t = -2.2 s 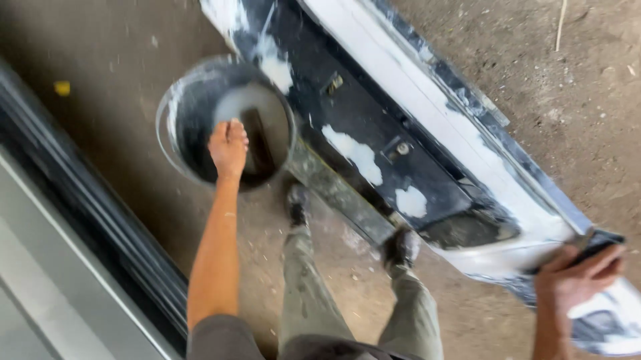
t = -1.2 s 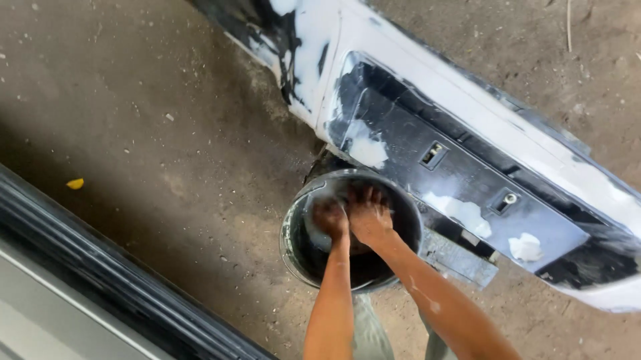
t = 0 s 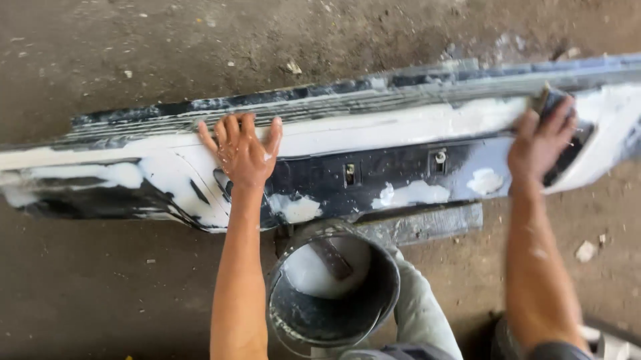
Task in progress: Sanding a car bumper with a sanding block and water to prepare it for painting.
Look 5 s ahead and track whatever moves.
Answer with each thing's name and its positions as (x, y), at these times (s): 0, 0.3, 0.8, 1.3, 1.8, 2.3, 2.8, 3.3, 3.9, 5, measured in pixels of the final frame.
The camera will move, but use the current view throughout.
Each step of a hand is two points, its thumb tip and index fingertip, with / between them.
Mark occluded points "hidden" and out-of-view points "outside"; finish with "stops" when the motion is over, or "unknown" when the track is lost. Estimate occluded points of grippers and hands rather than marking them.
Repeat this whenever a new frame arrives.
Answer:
black and yellow sanding block: (552, 106) (385, 122) (454, 118) (453, 131) (496, 114) (461, 110) (396, 136) (349, 145) (377, 152) (305, 164)
left hand: (276, 118)/(251, 119) (275, 114)/(262, 116) (278, 112)/(268, 112) (282, 112)/(270, 111) (270, 111)/(259, 112) (271, 120)/(254, 116) (279, 121)/(263, 118) (272, 120)/(257, 119) (270, 123)/(257, 122) (263, 128)/(253, 127)
right hand: (511, 107)/(511, 100) (391, 139)/(405, 108) (442, 135)/(449, 117) (436, 148)/(447, 125) (456, 127)/(474, 105) (428, 115)/(456, 104) (361, 135)/(396, 146) (345, 136)/(383, 152) (361, 143)/(395, 164) (312, 153)/(345, 166)

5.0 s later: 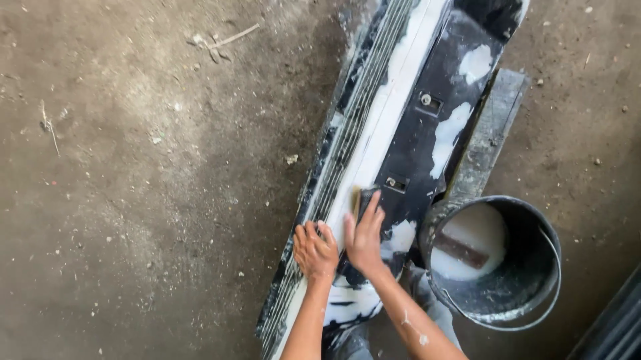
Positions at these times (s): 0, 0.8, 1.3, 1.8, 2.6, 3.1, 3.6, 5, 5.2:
black and yellow sanding block: (366, 203) (427, 83) (517, 30) (587, 132) (444, 200) (463, 220) (445, 169) (444, 78) (447, 66)
left hand: (320, 222)/(315, 229) (318, 229)/(312, 234) (320, 218)/(313, 223) (318, 207)/(312, 217) (314, 203)/(308, 218) (315, 197)/(307, 209) (317, 196)/(309, 207) (352, 93)/(321, 110) (352, 91)/(321, 108)
right hand: (358, 193)/(384, 171) (413, 96)/(457, 57) (491, 50)/(510, 26) (570, 150)/(549, 121) (435, 210)/(453, 185) (454, 242)/(460, 189) (433, 186)/(447, 146) (449, 78)/(447, 55) (448, 77)/(449, 56)

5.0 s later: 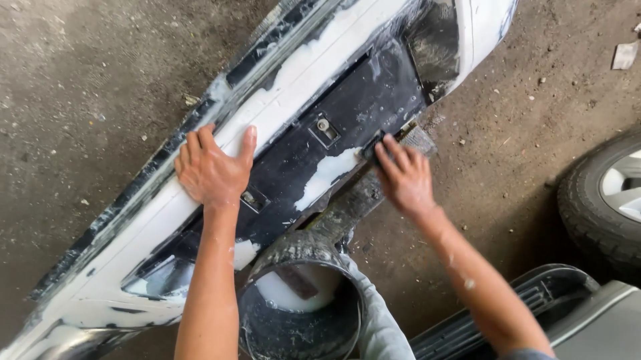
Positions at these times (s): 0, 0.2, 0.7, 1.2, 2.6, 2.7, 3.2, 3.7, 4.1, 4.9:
black and yellow sanding block: (379, 150) (386, 140) (407, 103) (379, 147) (386, 149) (421, 111) (417, 122) (384, 146) (400, 108) (376, 129)
right hand: (384, 153)/(393, 128) (382, 152)/(393, 131) (387, 136)/(398, 111) (386, 110)/(401, 77) (379, 144)/(407, 125) (384, 136)/(413, 118) (396, 132)/(422, 118) (383, 148)/(402, 123) (383, 139)/(398, 109) (373, 148)/(384, 119)

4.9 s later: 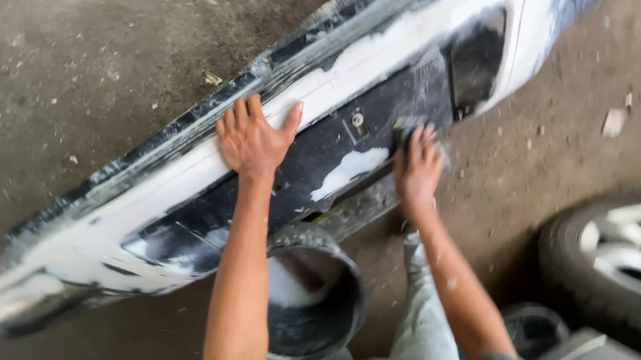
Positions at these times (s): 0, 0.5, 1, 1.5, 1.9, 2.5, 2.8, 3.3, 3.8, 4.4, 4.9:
black and yellow sanding block: (409, 136) (447, 145) (469, 159) (454, 176) (471, 168) (393, 117) (390, 112) (373, 125) (361, 145) (423, 160) (446, 172)
left hand: (299, 106)/(255, 105) (324, 128)/(291, 120) (442, 129)/(407, 116) (413, 166)/(391, 152) (415, 146)/(394, 128) (352, 169)/(318, 123) (337, 170)/(318, 121) (328, 165)/(313, 117) (334, 167)/(315, 118) (347, 162)/(313, 113) (391, 120)/(369, 98)
right hand: (400, 153)/(419, 128) (443, 160)/(449, 131) (465, 171)/(467, 146) (453, 187)/(455, 160) (469, 180)/(473, 156) (391, 150)/(391, 130) (378, 140)/(384, 122) (367, 142)/(367, 123) (369, 151)/(372, 132) (427, 176)/(422, 156) (450, 185)/(444, 166)

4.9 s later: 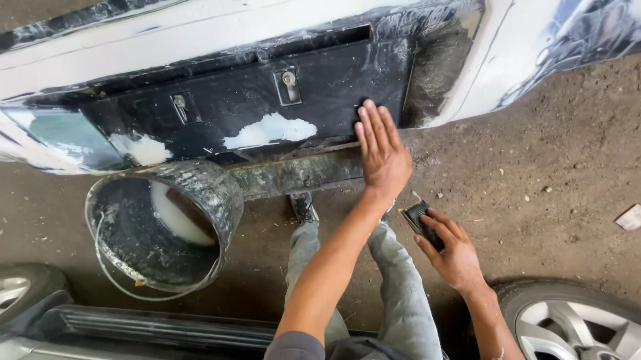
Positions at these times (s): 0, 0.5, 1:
black and yellow sanding block: (423, 224) (441, 221) (361, 243)
left hand: (393, 140)/(377, 105) (318, 226)/(312, 214) (146, 271)/(118, 265)
right hand: (417, 240)/(424, 217) (429, 231)/(436, 209) (356, 255)/(369, 231)

